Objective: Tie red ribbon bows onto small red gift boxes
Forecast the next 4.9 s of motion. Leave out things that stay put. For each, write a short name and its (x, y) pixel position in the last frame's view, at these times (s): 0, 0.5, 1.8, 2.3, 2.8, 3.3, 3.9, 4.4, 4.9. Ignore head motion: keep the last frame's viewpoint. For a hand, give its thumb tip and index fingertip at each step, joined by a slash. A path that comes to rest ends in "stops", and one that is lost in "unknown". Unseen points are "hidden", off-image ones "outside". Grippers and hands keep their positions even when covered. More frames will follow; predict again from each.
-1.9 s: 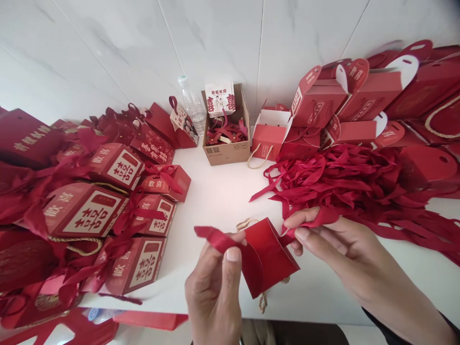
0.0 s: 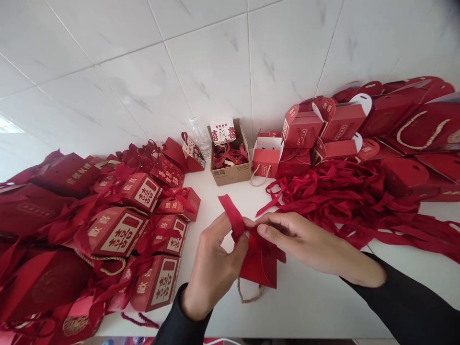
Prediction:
red satin ribbon: (243, 228) (254, 246) (254, 253) (257, 256) (259, 258) (260, 256) (260, 258) (260, 256) (258, 254)
right hand: (255, 227)/(248, 235) (256, 225)/(261, 232) (299, 240)/(297, 232) (294, 243)/(296, 248) (290, 242)/(306, 275) (272, 240)/(282, 253) (283, 231)/(289, 247) (277, 237)/(279, 244) (277, 229)/(273, 229)

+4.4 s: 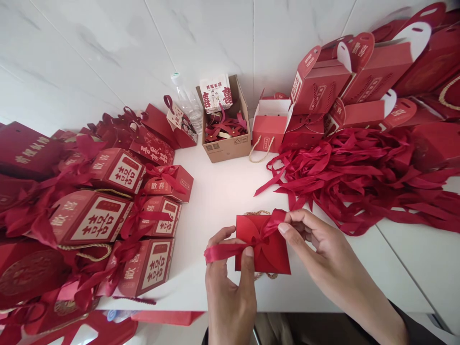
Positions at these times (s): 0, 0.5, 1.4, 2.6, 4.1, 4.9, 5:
small red gift box with rope handles: (262, 244) (262, 244) (267, 256) (269, 261) (270, 260) (274, 263) (275, 262)
red satin ribbon: (257, 241) (255, 240) (259, 229) (264, 253) (266, 254) (270, 255) (271, 255)
left hand: (246, 244)/(245, 241) (224, 235)/(228, 220) (231, 198)/(241, 198) (214, 234)/(229, 223) (250, 259)/(255, 264) stops
right hand: (279, 222)/(279, 228) (279, 213)/(272, 211) unknown

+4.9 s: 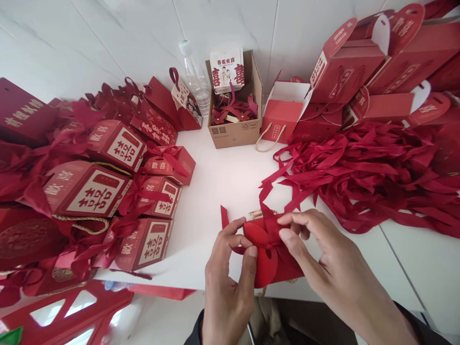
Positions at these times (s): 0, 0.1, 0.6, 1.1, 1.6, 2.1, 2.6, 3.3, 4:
small red gift box with rope handles: (273, 251) (274, 250) (275, 251) (276, 251) (289, 266) (296, 270) (282, 254) (278, 255) (273, 257)
red satin ribbon: (270, 243) (271, 244) (272, 244) (273, 246) (255, 203) (265, 189) (276, 251) (273, 250) (270, 252)
left hand: (248, 245)/(253, 250) (248, 246)/(253, 250) (245, 253)/(251, 263) (224, 254)/(235, 266) (247, 191)/(253, 183) (237, 169)/(240, 172) (223, 238)/(215, 219) (242, 255)/(239, 260) (237, 249)/(229, 250)
right hand: (283, 231)/(281, 228) (279, 224)/(279, 213) (299, 222)/(297, 227) (297, 224)/(295, 210) (280, 206)/(268, 183) (283, 182)/(270, 160) (300, 219)/(288, 190) (313, 223)/(311, 229) (307, 229)/(316, 254)

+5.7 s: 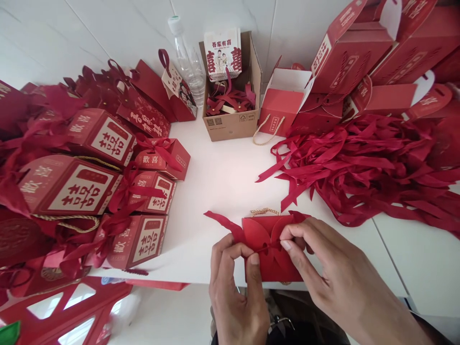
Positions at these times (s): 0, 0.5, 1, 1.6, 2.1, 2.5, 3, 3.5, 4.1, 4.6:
small red gift box with rope handles: (271, 249) (273, 250) (273, 250) (272, 252) (270, 251) (268, 251) (269, 260) (267, 253) (268, 252) (273, 259)
red satin ribbon: (269, 248) (270, 247) (272, 244) (269, 246) (267, 245) (264, 243) (262, 238) (268, 232) (266, 239) (272, 235)
left hand: (248, 251)/(255, 257) (240, 243)/(238, 239) (248, 244)/(253, 238) (231, 251)/(235, 238) (222, 244)/(229, 244) (225, 239)/(235, 240) (257, 236)/(263, 228) (253, 232)/(263, 236) (247, 228)/(253, 228) (271, 231)/(277, 230)
right hand: (289, 239)/(285, 244) (297, 230)/(302, 230) (300, 241)/(302, 241) (302, 233)/(296, 226) (302, 226)/(302, 222) (298, 238)/(303, 239) (275, 245)/(268, 231) (285, 234)/(278, 227) (304, 241)/(292, 248) (292, 244)/(279, 249)

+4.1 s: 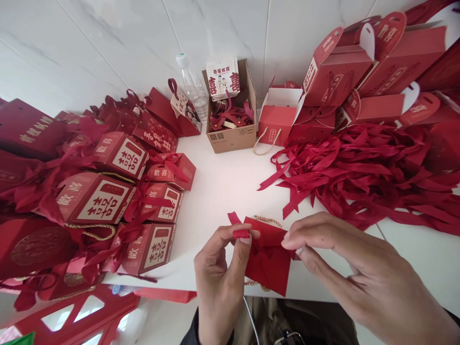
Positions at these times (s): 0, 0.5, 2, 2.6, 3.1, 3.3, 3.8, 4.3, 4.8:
small red gift box with rope handles: (267, 256) (271, 261) (298, 267) (296, 265) (293, 264) (293, 265) (296, 266) (295, 267) (295, 262)
red satin ribbon: (264, 243) (269, 239) (286, 237) (285, 243) (284, 244) (286, 243) (286, 244) (284, 248) (288, 249)
left hand: (247, 234)/(253, 234) (269, 236)/(276, 236) (280, 236)/(296, 254) (285, 237)/(295, 237) (279, 232)/(291, 238) (279, 234)/(292, 239) (279, 230)/(291, 231) (285, 244)/(290, 235) (276, 252)/(287, 245)
right hand: (299, 245)/(287, 250) (287, 247)/(274, 251) (295, 233)/(280, 218) (298, 248)/(287, 223) (297, 252)/(282, 220) (294, 240)/(281, 221) (298, 246)/(290, 246) (293, 250)/(284, 244) (295, 241)/(287, 242)

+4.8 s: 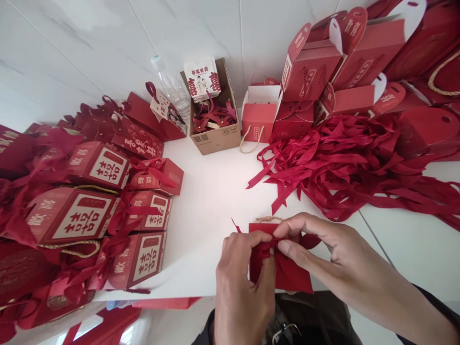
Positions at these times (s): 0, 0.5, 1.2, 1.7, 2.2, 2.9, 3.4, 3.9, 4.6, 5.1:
red satin ribbon: (273, 246) (277, 253) (279, 248) (277, 248) (276, 249) (279, 252) (281, 251) (282, 248) (280, 249) (280, 244)
left hand: (263, 250)/(273, 242) (257, 251)/(271, 256) (255, 254)/(271, 256) (251, 262)/(262, 265) (253, 270)/(265, 276) (256, 293)/(259, 278) (249, 241)/(263, 231) (262, 222)/(264, 224) (255, 243)/(272, 226) (261, 240)/(269, 243)
right hand: (279, 238)/(272, 240) (278, 243)/(269, 249) (285, 232)/(292, 247) (292, 216)/(296, 227) (290, 215)/(287, 211) (295, 211)/(287, 203) (304, 271)/(292, 272) (310, 270)/(305, 273) (287, 272)/(291, 275) (321, 270)/(302, 279)

